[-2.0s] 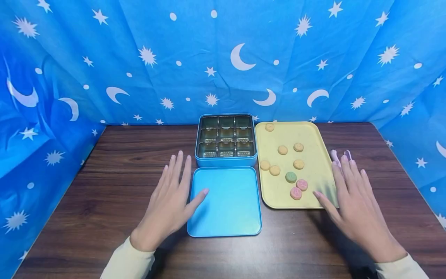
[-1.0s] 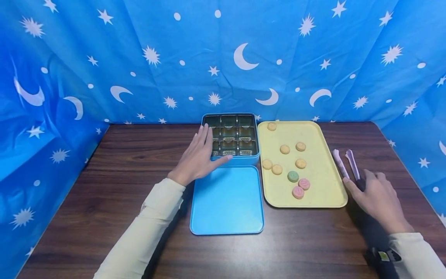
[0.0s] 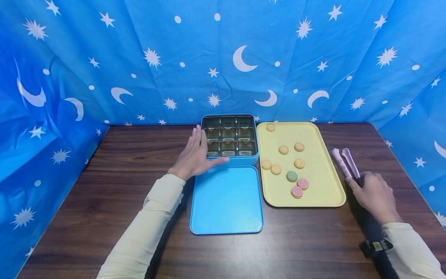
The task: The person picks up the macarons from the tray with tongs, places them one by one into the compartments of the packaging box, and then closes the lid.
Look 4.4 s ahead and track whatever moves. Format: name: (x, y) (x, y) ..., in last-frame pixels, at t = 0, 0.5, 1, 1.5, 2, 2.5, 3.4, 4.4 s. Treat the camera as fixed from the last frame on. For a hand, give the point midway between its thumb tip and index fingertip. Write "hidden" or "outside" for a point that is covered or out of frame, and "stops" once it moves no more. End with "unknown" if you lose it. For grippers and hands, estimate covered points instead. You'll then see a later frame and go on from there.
pink tongs: (347, 166) (341, 157) (320, 154) (311, 155) (310, 154) (309, 155) (278, 149) (265, 152)
yellow macaron: (299, 146) (299, 146) (299, 146) (299, 146) (299, 146) (300, 146) (269, 139) (247, 153)
right hand: (342, 180) (337, 171) (320, 164) (311, 164) (309, 165) (309, 162) (281, 157) (269, 159)

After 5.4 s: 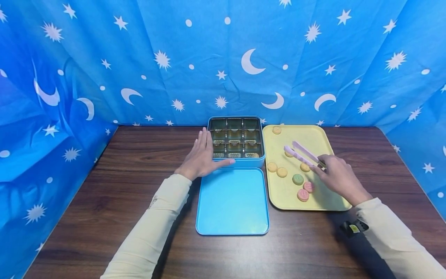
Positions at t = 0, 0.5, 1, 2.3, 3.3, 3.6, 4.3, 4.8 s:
pink tongs: (304, 157) (304, 158) (304, 159) (271, 151) (249, 152) (257, 152) (300, 156) (316, 168)
yellow macaron: (289, 153) (289, 153) (292, 151) (257, 142) (235, 155) stops
right hand: (302, 165) (301, 167) (301, 168) (272, 159) (252, 160) (259, 160) (300, 166) (315, 179)

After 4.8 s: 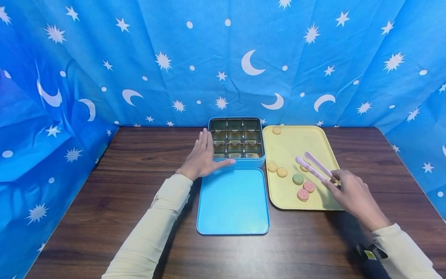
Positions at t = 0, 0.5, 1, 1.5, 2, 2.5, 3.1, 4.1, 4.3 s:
pink tongs: (316, 168) (318, 173) (318, 173) (311, 164) (312, 171) (309, 173) (302, 159) (238, 146) (234, 147)
yellow macaron: (305, 168) (305, 168) (307, 165) (297, 167) (297, 167) (299, 165) (291, 152) (228, 141) (224, 143)
right hand: (314, 179) (316, 182) (316, 183) (310, 174) (309, 180) (308, 183) (302, 170) (240, 153) (236, 154)

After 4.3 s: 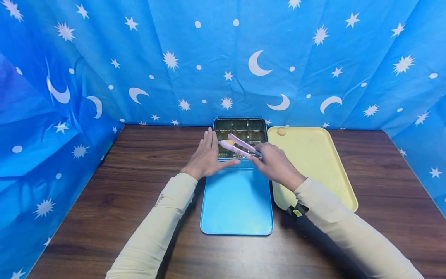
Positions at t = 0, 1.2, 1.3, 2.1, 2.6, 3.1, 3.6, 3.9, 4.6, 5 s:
pink tongs: (239, 147) (277, 151) (281, 154) (292, 171) (293, 172) (294, 172) (294, 152) (282, 145) (272, 141) (289, 151)
yellow macaron: (229, 143) (223, 155) stops
yellow macaron: (277, 168) (277, 168) (277, 168) (277, 168) (277, 168) (280, 165) (282, 144) (271, 134) (257, 143) (257, 143)
right hand: (241, 155) (278, 160) (281, 162) (292, 178) (293, 180) (294, 178) (294, 161) (281, 153) (272, 149) (288, 159)

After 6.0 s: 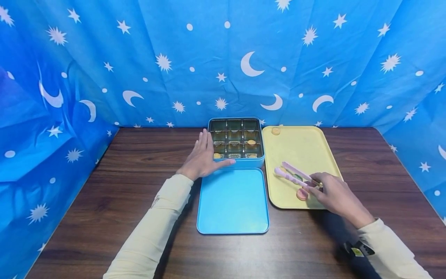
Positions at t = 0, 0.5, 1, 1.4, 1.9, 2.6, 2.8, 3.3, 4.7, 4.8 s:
pink tongs: (295, 176) (295, 176) (297, 165) (286, 147) (256, 138) (247, 138) (255, 142) (277, 154) (312, 185) (312, 185)
yellow macaron: (281, 172) (282, 170) (284, 157) (273, 139) (245, 129) (234, 143) stops
right hand: (296, 184) (295, 185) (298, 173) (286, 156) (257, 144) (248, 147) (255, 150) (281, 164) (313, 193) (313, 193)

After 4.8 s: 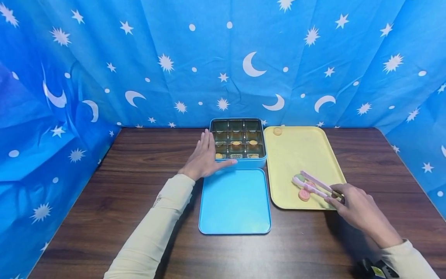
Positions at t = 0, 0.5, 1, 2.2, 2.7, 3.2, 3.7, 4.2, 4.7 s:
pink tongs: (314, 185) (312, 177) (295, 158) (234, 139) (234, 137) (262, 134) (288, 133) stops
green macaron: (300, 177) (298, 169) (282, 150) (223, 134) (219, 143) stops
right hand: (315, 193) (312, 186) (295, 167) (234, 146) (236, 144) (263, 143) (286, 141) (286, 145) (284, 146)

